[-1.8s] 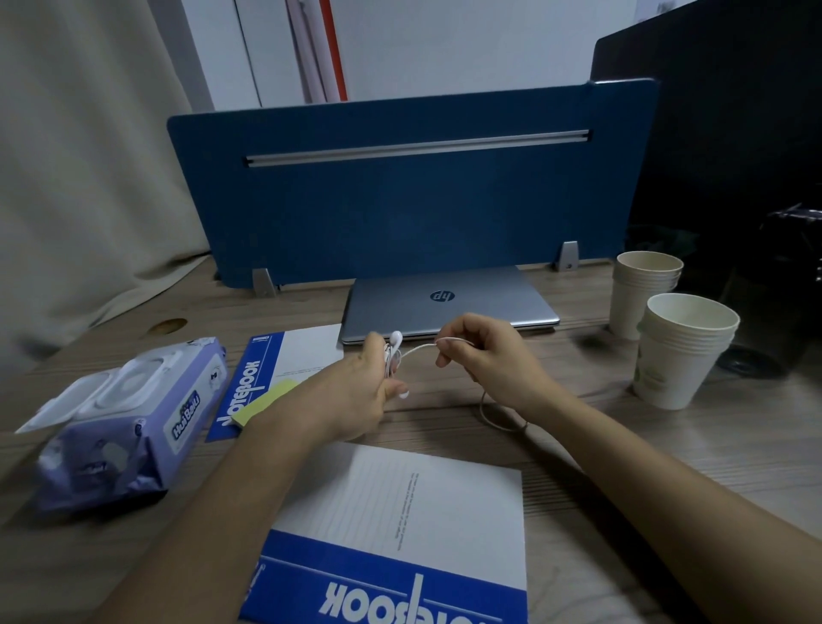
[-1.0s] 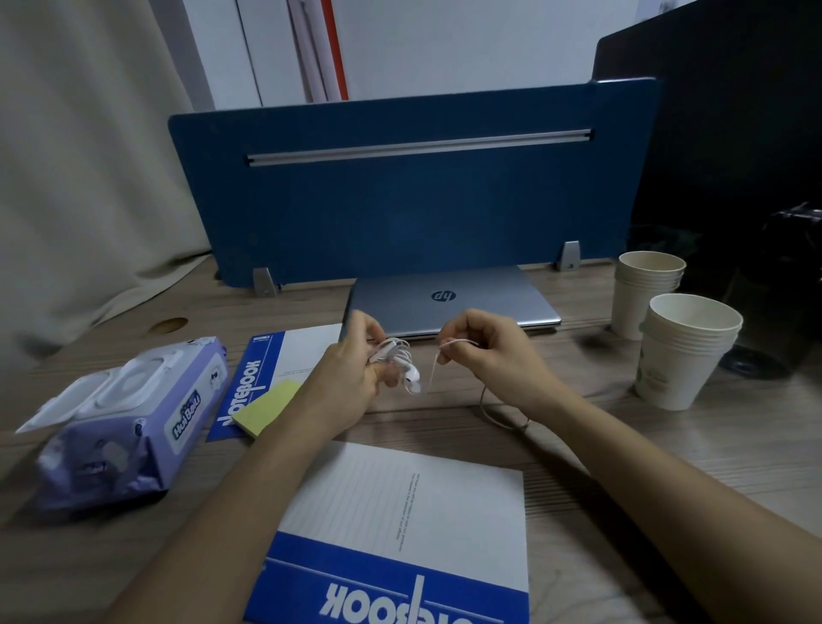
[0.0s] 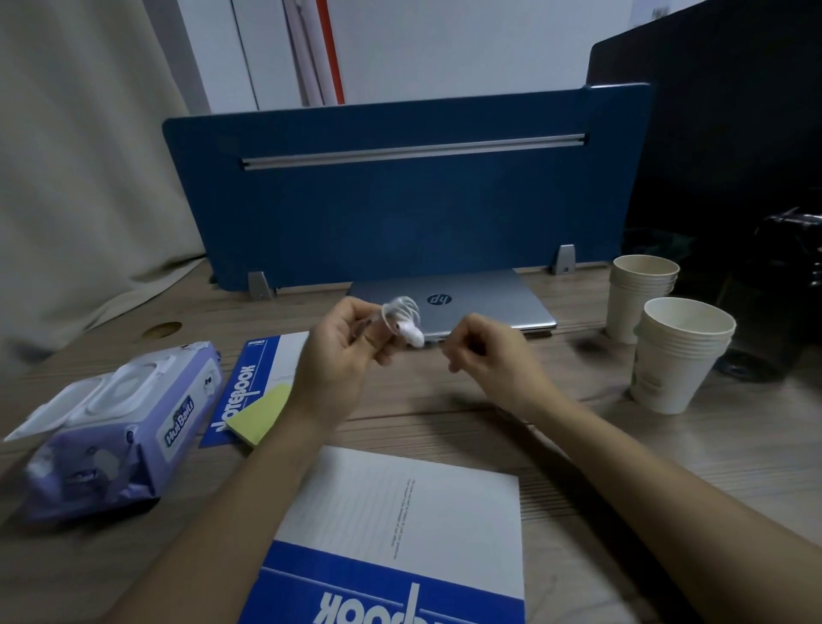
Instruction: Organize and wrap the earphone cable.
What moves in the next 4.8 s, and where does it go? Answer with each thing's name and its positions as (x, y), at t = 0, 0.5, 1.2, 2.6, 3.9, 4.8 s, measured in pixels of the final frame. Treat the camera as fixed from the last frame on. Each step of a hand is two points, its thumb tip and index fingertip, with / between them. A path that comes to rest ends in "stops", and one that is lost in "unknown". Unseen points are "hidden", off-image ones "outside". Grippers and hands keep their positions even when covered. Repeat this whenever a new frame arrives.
white wired earphones: (401, 318) (356, 323) (394, 324) (359, 295) (399, 380) (417, 395)
left hand: (394, 316)/(394, 320) (344, 320)/(344, 329) (386, 323)/(377, 325) (343, 307)/(346, 304) (386, 368)/(390, 368) (404, 381)/(408, 382)
right hand: (450, 348)/(452, 353) (371, 420)/(378, 419) (415, 374)/(417, 389) (400, 374)/(407, 388) (434, 330)/(437, 336) (440, 339)/(435, 342)

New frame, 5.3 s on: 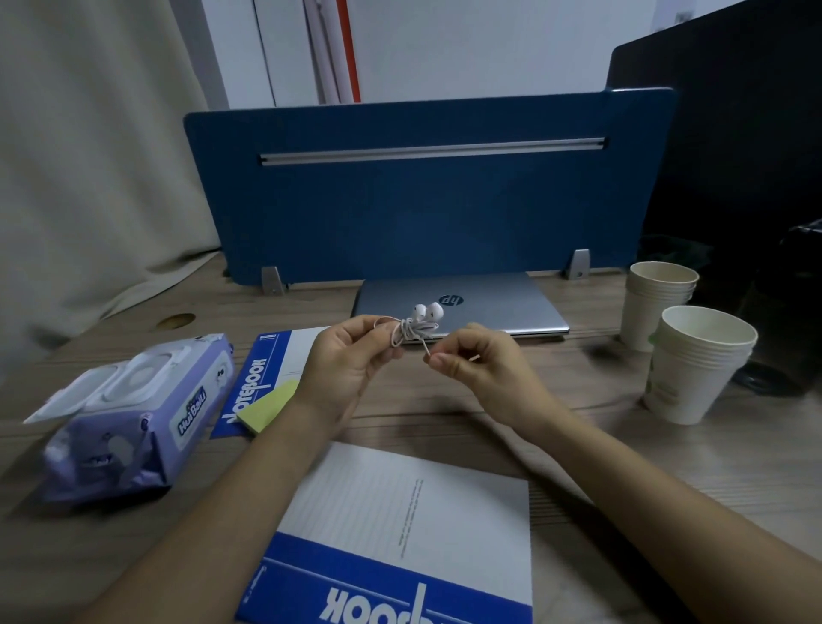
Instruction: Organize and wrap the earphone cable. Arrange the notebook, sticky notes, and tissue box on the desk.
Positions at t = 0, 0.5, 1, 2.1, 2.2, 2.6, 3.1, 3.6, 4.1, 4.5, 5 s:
white wired earphones: (414, 327) (410, 328) (421, 335) (427, 345) (428, 345) (432, 341) (429, 380) (427, 388) stops
yellow sticky note pad: (268, 405) (268, 405) (268, 405) (268, 405) (268, 405) (268, 405) (268, 405) (268, 405) (293, 408) (367, 385) (389, 384)
left hand: (396, 330)/(402, 328) (391, 328)/(397, 327) (395, 337)/(405, 339) (403, 350)/(414, 354) (405, 350)/(415, 356) (406, 348)/(417, 352) (406, 365)/(412, 362) (337, 333)/(345, 332) (316, 420)/(298, 365) (371, 409)/(377, 346) (351, 385)/(353, 337)
right hand: (429, 358)/(430, 360) (440, 345)/(438, 349) (440, 347)/(437, 346) (429, 350)/(426, 366) (428, 349)/(427, 365) (436, 350)/(433, 359) (485, 355)/(474, 350) (475, 358)/(463, 355) (443, 359)/(438, 358) (474, 353)/(464, 350) (468, 356)/(457, 352)

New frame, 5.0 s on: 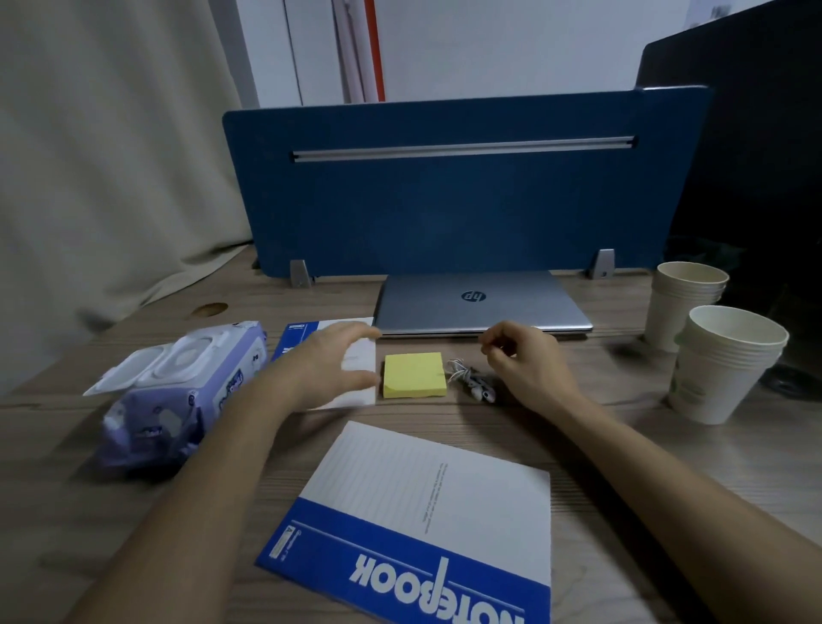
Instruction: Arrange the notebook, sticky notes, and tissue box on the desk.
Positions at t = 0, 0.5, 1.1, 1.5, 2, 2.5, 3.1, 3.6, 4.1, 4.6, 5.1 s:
purple wet wipes pack: (184, 392) (208, 385) (201, 389) (206, 386) (248, 325) (269, 297) (263, 300) stops
blue and white notebook: (315, 336) (315, 336) (315, 336) (315, 336) (315, 336) (315, 336) (327, 362) (336, 318) (323, 309) stops
blue and white notebook: (421, 518) (421, 518) (421, 518) (421, 518) (421, 518) (421, 518) (421, 518) (421, 518) (421, 518) (423, 519) (422, 501)
left hand: (378, 373)/(380, 327) (266, 371)/(235, 325) (205, 355)/(142, 288) (234, 385)/(210, 342) (268, 323)/(250, 302) (290, 297)/(279, 277) (320, 410)/(319, 364) (320, 349)/(330, 338) (342, 350)/(346, 340) (374, 459)/(374, 419) (368, 435)/(359, 416)
right hand: (492, 349)/(481, 345) (480, 354)/(469, 351) (452, 365)/(446, 362) (452, 368)/(445, 362) (443, 374)/(437, 356) (443, 371)/(438, 356) (453, 370)/(449, 353) (451, 368)/(445, 354) (452, 364)/(446, 351) (424, 417)/(429, 407) (436, 453)/(455, 437)

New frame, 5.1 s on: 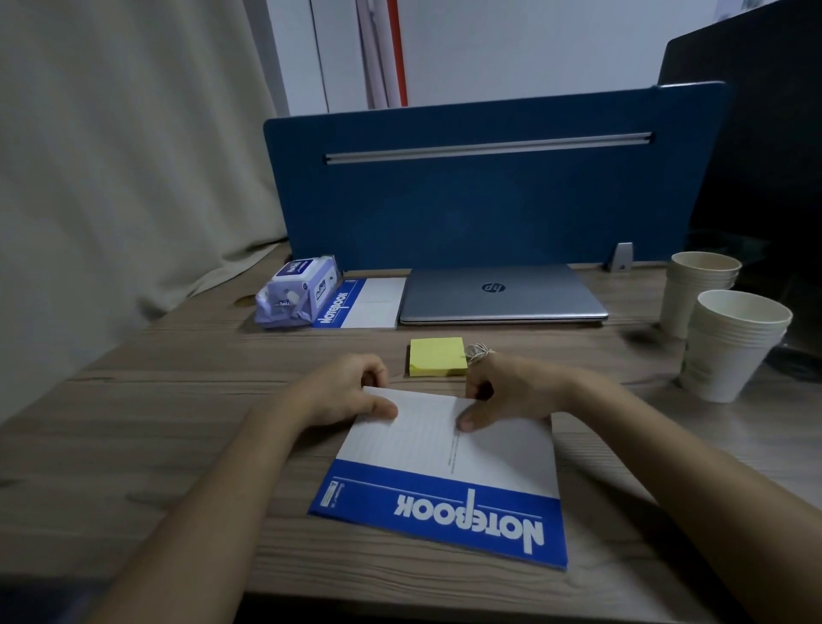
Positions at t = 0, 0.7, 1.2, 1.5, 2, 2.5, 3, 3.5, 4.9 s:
yellow sticky note pad: (437, 355) (437, 355) (437, 355) (437, 355) (437, 355) (437, 355) (437, 355) (458, 332) (369, 291)
blue and white notebook: (444, 464) (418, 338) (381, 337) (366, 324) (356, 310) (358, 300) (368, 304) stops
left hand: (396, 408)/(387, 391) (325, 333)/(332, 335) (312, 331)/(312, 325) (337, 343)/(328, 333) (321, 344)/(318, 331) (337, 341)/(337, 331) (427, 362)/(427, 320) (476, 347)/(441, 321) (378, 297)/(357, 279)
right hand: (457, 422)/(474, 410) (484, 339)/(480, 353) (458, 326)/(453, 343) (402, 341)/(404, 342) (385, 338)/(389, 338) (392, 320)/(389, 325) (458, 356)/(466, 340) (484, 342)/(488, 328) (502, 321)/(493, 333)

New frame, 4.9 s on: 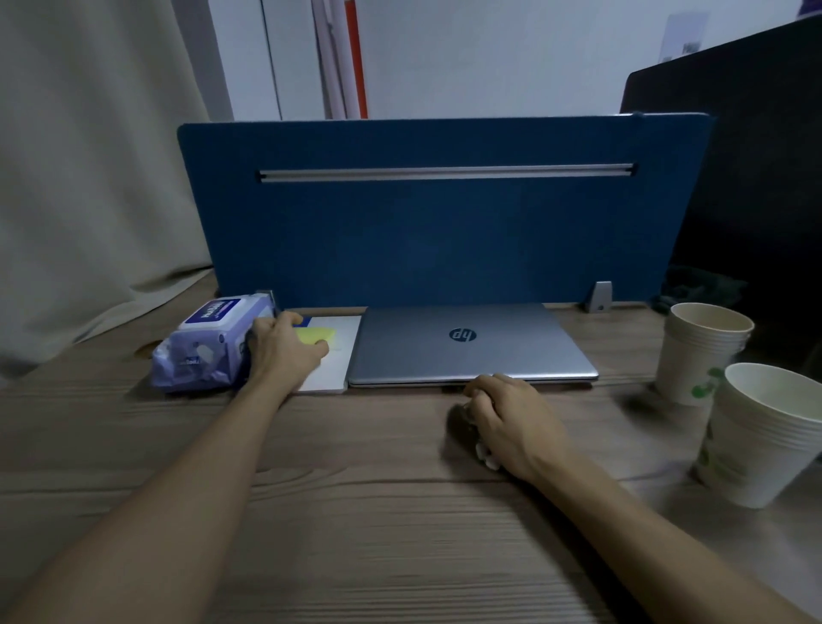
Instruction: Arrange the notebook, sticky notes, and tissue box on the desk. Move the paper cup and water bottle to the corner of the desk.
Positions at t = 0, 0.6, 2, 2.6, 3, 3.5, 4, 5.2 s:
stack of white paper cups: (763, 435) (763, 435) (763, 435) (763, 435) (763, 435) (776, 330) (718, 268) (588, 267)
stack of white paper cups: (699, 352) (699, 352) (699, 352) (699, 352) (699, 352) (699, 352) (699, 352) (582, 307)
left hand: (325, 345)/(299, 322) (426, 400)/(426, 372) (288, 373)/(288, 346) (481, 461)/(489, 431) (678, 505)/(660, 444) (725, 367)/(720, 306) (675, 302)/(685, 267) (539, 372)/(522, 344)
right hand: (478, 388)/(467, 402) (499, 380)/(476, 388) (512, 389)/(487, 394) (673, 483)/(653, 491) (817, 489)/outside (781, 343)/(797, 299) (728, 272)/(743, 248) (580, 325)/(592, 327)

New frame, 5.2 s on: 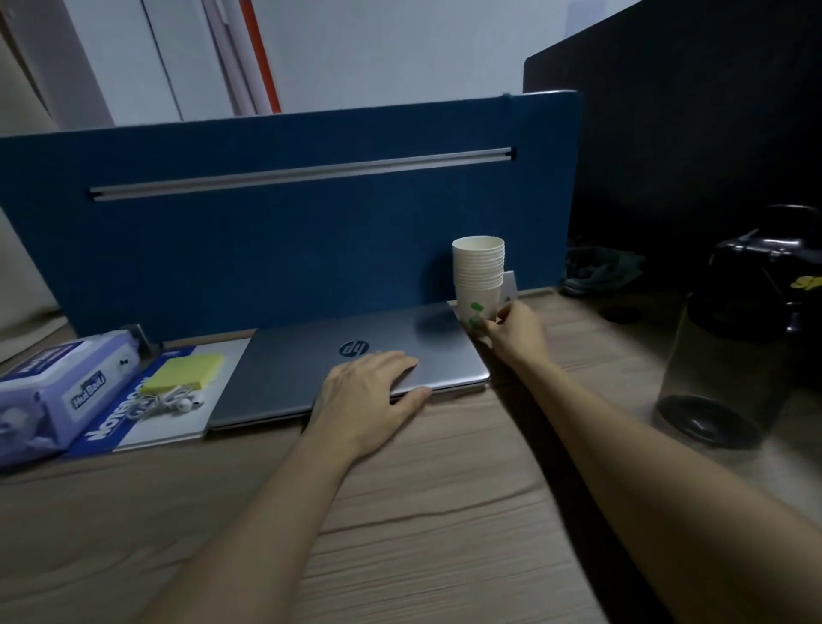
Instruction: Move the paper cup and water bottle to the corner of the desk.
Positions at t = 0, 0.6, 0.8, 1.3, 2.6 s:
dark translucent water bottle: (742, 337) (742, 337) (742, 337) (743, 342) (524, 260)
left hand: (425, 384)/(412, 354) (423, 387)/(410, 355) (422, 400)/(412, 364) (430, 458)/(429, 410) (399, 383)/(395, 358)
right hand: (481, 323)/(494, 322) (494, 336)/(507, 329) (533, 365)/(545, 355) (705, 421)/(760, 415) (521, 311)/(548, 301)

